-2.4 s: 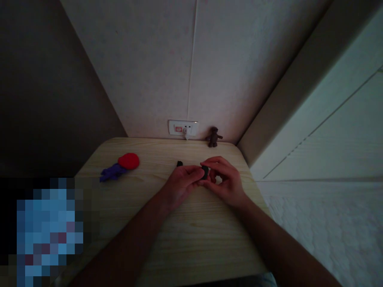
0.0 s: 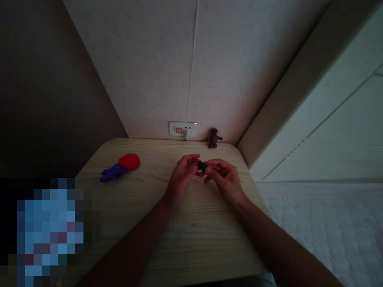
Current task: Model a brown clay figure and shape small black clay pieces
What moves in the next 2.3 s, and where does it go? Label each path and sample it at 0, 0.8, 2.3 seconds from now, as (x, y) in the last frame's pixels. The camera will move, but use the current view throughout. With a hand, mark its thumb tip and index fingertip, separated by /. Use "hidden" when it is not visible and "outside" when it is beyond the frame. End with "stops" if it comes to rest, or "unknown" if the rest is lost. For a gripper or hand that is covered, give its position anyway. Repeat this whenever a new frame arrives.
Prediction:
small black clay piece: (202, 166) (219, 170) (198, 102)
left hand: (198, 164)/(200, 158) (222, 175)/(230, 163) unknown
right hand: (205, 170)/(204, 165) (224, 151)/(211, 143) (213, 73)/(193, 71)

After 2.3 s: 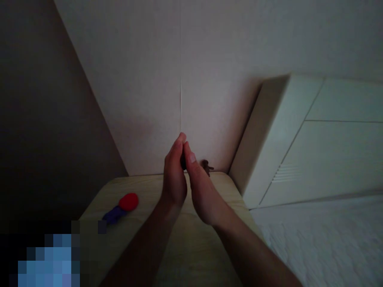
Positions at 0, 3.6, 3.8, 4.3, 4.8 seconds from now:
small black clay piece: (183, 161) hidden hidden hidden (188, 169)
right hand: (188, 152)/(180, 136) (200, 139)/(191, 129) (214, 132)/(203, 123) (182, 155)/(178, 132) (193, 146)/(178, 130)

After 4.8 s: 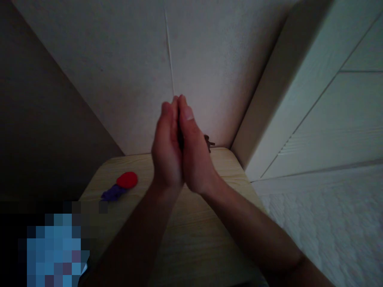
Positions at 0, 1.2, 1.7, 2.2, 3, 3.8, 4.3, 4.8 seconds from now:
left hand: (163, 101)/(191, 81) (143, 92)/(170, 82) (215, 119)/(237, 100) (125, 88)/(152, 78) (105, 89)/(149, 82) (166, 104)/(190, 78) (194, 112)/(221, 98) (170, 105)/(188, 109)
right hand: (181, 103)/(164, 89) (153, 119)/(149, 87) (228, 85)/(203, 84) (144, 132)/(141, 81) (121, 159)/(129, 78) (196, 104)/(172, 87) (205, 93)/(189, 89) (179, 106)/(159, 97)

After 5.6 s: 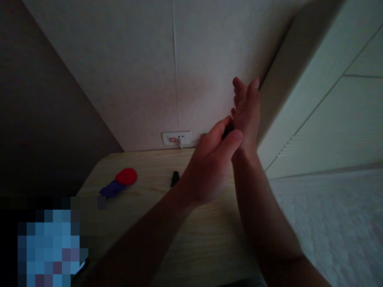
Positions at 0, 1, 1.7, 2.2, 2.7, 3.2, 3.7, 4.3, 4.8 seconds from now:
small black clay piece: (227, 132) (207, 129) (196, 128) (188, 211) (196, 187) (181, 152) (177, 162) (187, 167) (188, 164)
left hand: (243, 129)/(257, 117) (213, 111)/(217, 120) (197, 115)/(209, 119) (190, 210)/(194, 202) (200, 188)/(205, 184) (181, 155)/(185, 149) (180, 165)/(181, 159) (188, 169)/(192, 163) (187, 168)/(191, 160)
right hand: (251, 80)/(231, 75) (205, 142)/(198, 101) (194, 149)/(188, 116) (184, 235)/(178, 199) (198, 194)/(195, 181) (187, 161)/(182, 150) (187, 169)/(180, 160) (189, 165)/(187, 164) (193, 165)/(193, 158)

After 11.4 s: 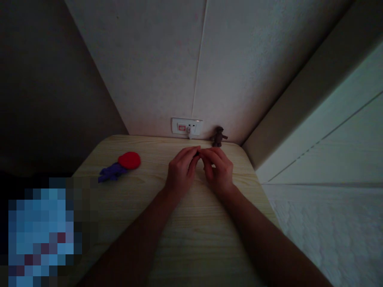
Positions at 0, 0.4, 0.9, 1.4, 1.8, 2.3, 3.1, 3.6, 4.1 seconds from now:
left hand: (198, 156)/(202, 149) (197, 156)/(202, 149) (197, 156)/(200, 149) (195, 156)/(198, 151) (196, 156)/(198, 151) (196, 157)/(198, 153) (197, 157)/(197, 152) (196, 156)/(195, 154) (195, 156)/(193, 155)

